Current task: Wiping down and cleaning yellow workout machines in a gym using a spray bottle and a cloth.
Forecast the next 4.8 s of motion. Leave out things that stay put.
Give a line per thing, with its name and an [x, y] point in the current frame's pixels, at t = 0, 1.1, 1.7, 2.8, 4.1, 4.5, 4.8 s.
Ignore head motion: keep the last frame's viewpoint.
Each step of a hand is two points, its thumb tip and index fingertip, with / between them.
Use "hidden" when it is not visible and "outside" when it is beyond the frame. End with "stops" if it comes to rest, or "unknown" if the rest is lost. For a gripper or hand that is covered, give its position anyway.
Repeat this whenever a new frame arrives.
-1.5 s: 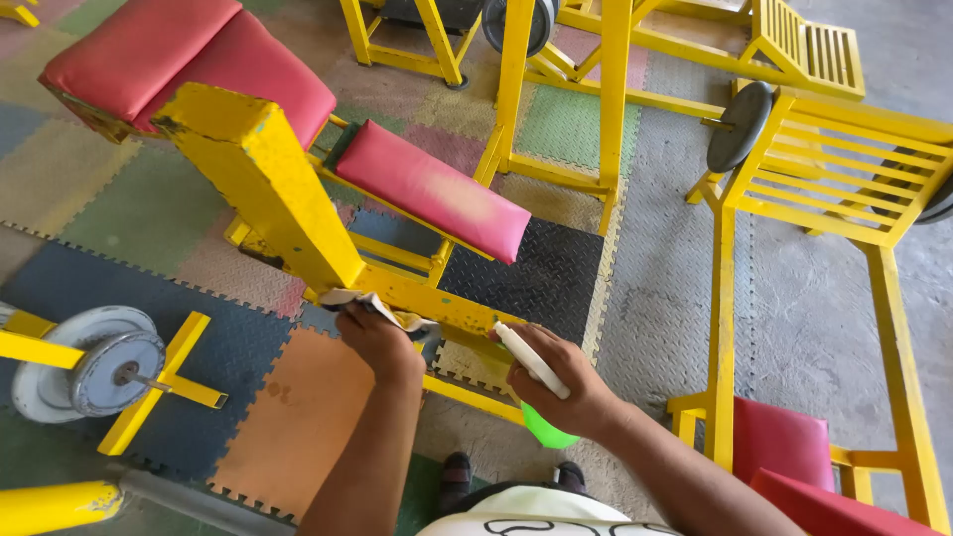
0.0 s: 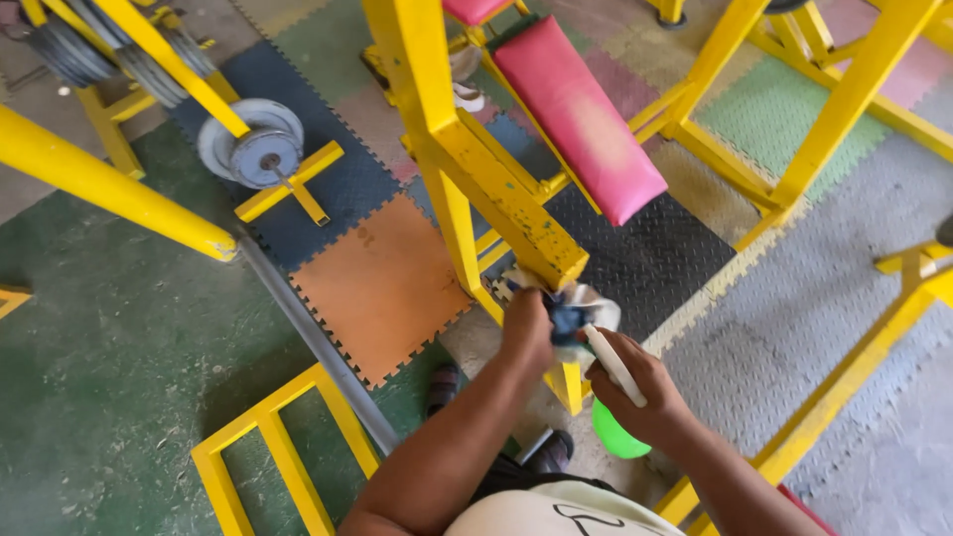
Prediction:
green spray bottle with white nozzle: [618, 400] [607, 436] [580, 410] [585, 422] [593, 403] [601, 411] [582, 419]
blue, white and yellow cloth: [572, 316] [550, 373] [524, 343] [518, 348] [538, 314] [518, 336] [505, 352]
left hand: [541, 283]/[565, 282] [524, 339]/[535, 342] [502, 309]/[528, 312] [499, 315]/[515, 316] [538, 341]/[552, 315] [521, 360]/[537, 333] [507, 381]/[528, 362]
right hand: [594, 375]/[582, 334] [575, 422]/[572, 383] [564, 408]/[564, 375] [563, 414]/[562, 379] [577, 402]/[583, 363] [588, 408]/[600, 373] [570, 417]/[582, 386]

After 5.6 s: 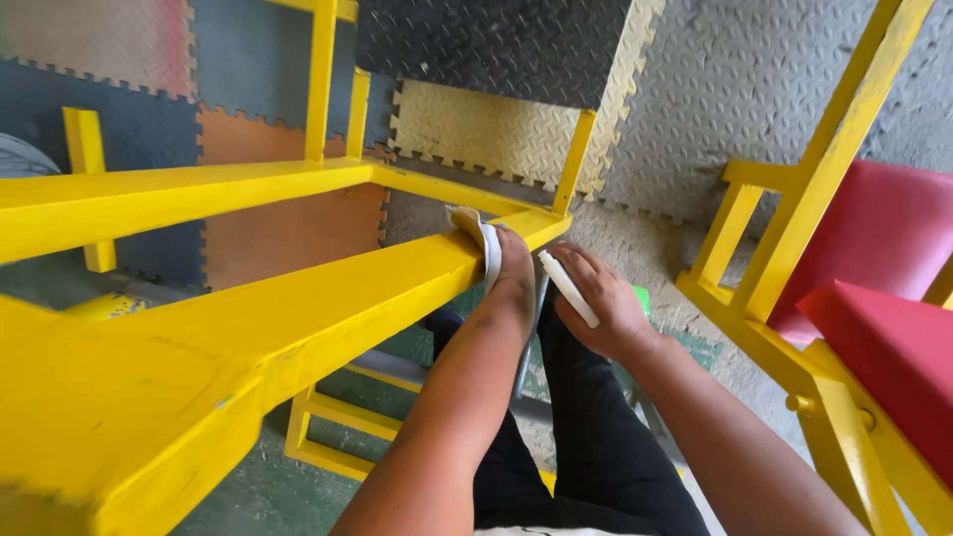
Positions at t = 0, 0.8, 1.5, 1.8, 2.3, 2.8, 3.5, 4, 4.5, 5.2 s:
green spray bottle with white nozzle: [590, 298] [579, 309] [498, 380] [409, 419] [346, 421] [302, 429] [201, 393] [82, 415] [62, 437] outside
blue, white and yellow cloth: [479, 243] [414, 199] [285, 262] [239, 198] [241, 191] [80, 127] outside hidden hidden hidden
left hand: [507, 264]/[508, 239] [450, 231]/[448, 215] [408, 323]/[359, 251] [295, 224]/[259, 151] [315, 233]/[274, 145] [50, 153]/[73, 130] [32, 112]/outside unknown
right hand: [561, 300]/[552, 251] [536, 327]/[495, 263] [459, 364]/[386, 295] [372, 402]/[301, 325] [306, 399]/[250, 301] [275, 388]/[196, 309] [151, 363]/[81, 260] [45, 377]/outside [21, 397]/outside outside

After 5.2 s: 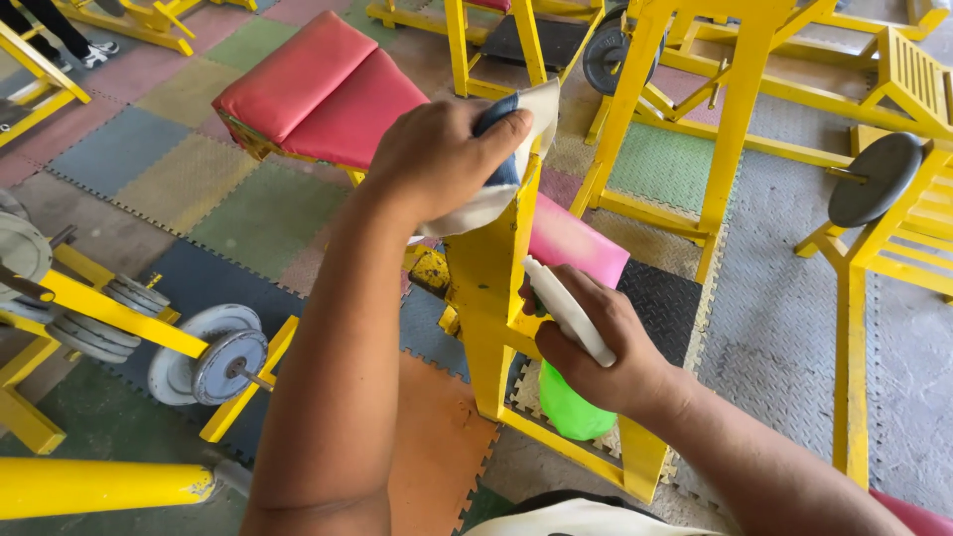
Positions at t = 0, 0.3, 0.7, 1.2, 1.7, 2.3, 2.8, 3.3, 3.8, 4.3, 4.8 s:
green spray bottle with white nozzle: [575, 363] [575, 368] [580, 371] [574, 368] [595, 376] [595, 384] [578, 393] [577, 392] stops
blue, white and yellow cloth: [499, 156] [474, 126] [450, 265] [448, 172] [488, 251] [494, 268] [472, 221] [453, 203] [462, 264] [434, 178] [464, 263]
left hand: [523, 111]/[493, 140] [466, 104]/[477, 129] [414, 203]/[450, 195] [442, 186]/[398, 139] [535, 283]/[530, 243] [523, 281]/[516, 280] [509, 242]/[472, 200] [482, 211]/[434, 169] [474, 263]/[432, 230] [451, 177]/[398, 134] [444, 249]/[415, 242]
right hand: [551, 338]/[526, 291] [552, 339]/[529, 293] [555, 339]/[536, 298] [556, 341]/[535, 296] [576, 349]/[558, 307] [581, 361]/[563, 315] [563, 369]/[542, 326] [563, 370]/[540, 327] stops

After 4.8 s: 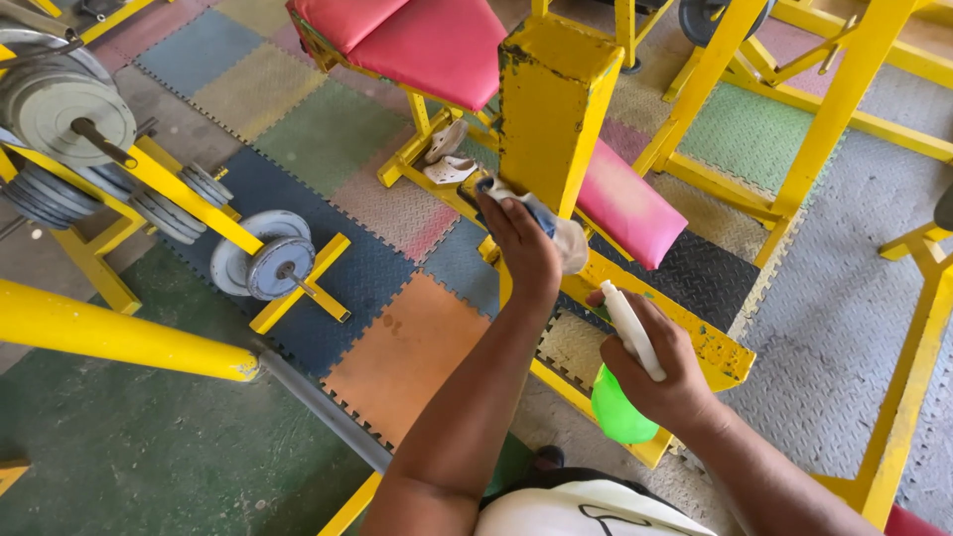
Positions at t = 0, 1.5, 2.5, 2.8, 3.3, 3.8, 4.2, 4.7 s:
green spray bottle with white nozzle: [627, 371] [613, 364] [606, 381] [603, 382] [612, 413] [726, 499] outside outside
blue, white and yellow cloth: [529, 219] [532, 211] [497, 263] [514, 276] [532, 388] [606, 452] [743, 466] outside
left hand: [511, 201]/[479, 188] [534, 201]/[488, 171] [479, 226]/[503, 233] [488, 237]/[505, 241] [516, 339]/[537, 346] [632, 399]/[632, 421] [748, 429]/[756, 463] outside
right hand: [615, 347]/[597, 300] [601, 340]/[587, 295] [589, 361]/[570, 319] [583, 366]/[565, 329] [596, 408]/[584, 361] [680, 474]/[694, 428] outside/[771, 499] outside

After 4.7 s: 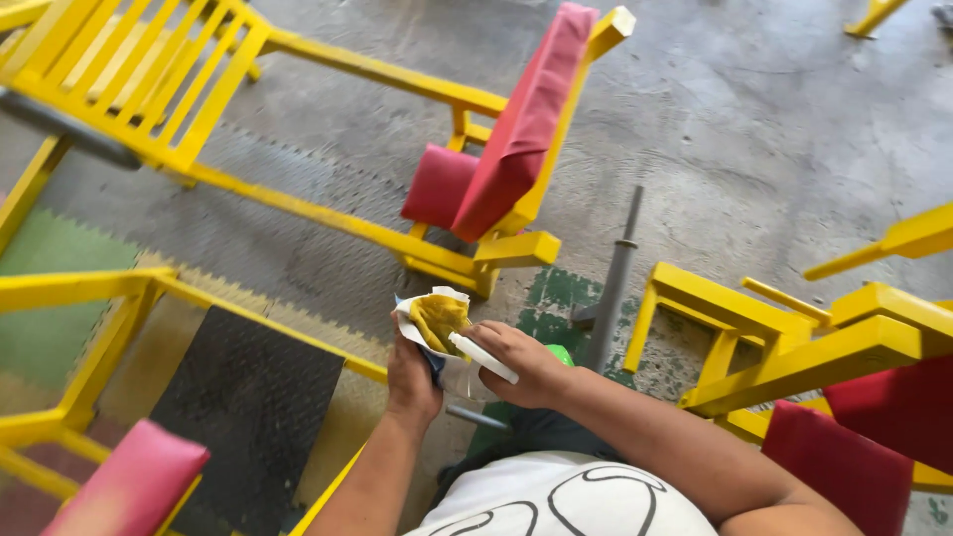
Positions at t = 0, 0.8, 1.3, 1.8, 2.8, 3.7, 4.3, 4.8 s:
green spray bottle with white nozzle: [515, 359] [723, 364] [856, 401] outside outside [920, 338] [909, 326] [889, 328]
blue, white and yellow cloth: [435, 326] [666, 291] [836, 310] outside outside outside outside outside
left hand: [393, 316]/[430, 303] [648, 241]/[677, 259] [852, 283]/[838, 297] [908, 373]/outside outside [924, 362]/outside [913, 352]/outside [883, 350]/outside
right hand: [487, 375]/[458, 335] [701, 343]/[708, 301] [843, 369]/[876, 330] outside outside [952, 361]/outside [943, 322]/outside outside

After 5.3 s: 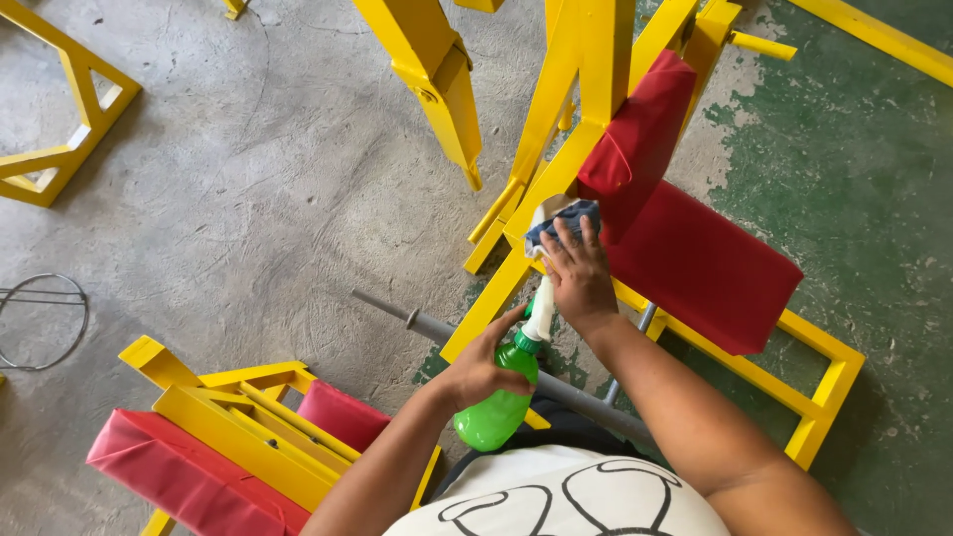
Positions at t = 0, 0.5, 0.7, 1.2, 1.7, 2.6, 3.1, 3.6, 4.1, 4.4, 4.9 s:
green spray bottle with white nozzle: [503, 374] [515, 374] [520, 368] [527, 367] [525, 386] [557, 464] outside outside outside outside outside
blue, white and yellow cloth: [560, 228] [545, 226] [545, 230] [577, 299] [571, 296] [607, 356] [726, 458] outside outside outside outside
left hand: [529, 391]/[528, 309] [538, 390]/[538, 298] [543, 387]/[542, 294] [564, 373]/[549, 294] [559, 382]/[552, 308] [596, 472]/[588, 382] outside/[698, 477] outside outside outside outside
right hand: [545, 262]/[543, 234] [528, 248]/[529, 217] [528, 261]/[531, 231] [584, 273]/[583, 259] [584, 292]/[578, 276] [628, 359]/[613, 344] [750, 477]/[725, 451] outside outside outside outside

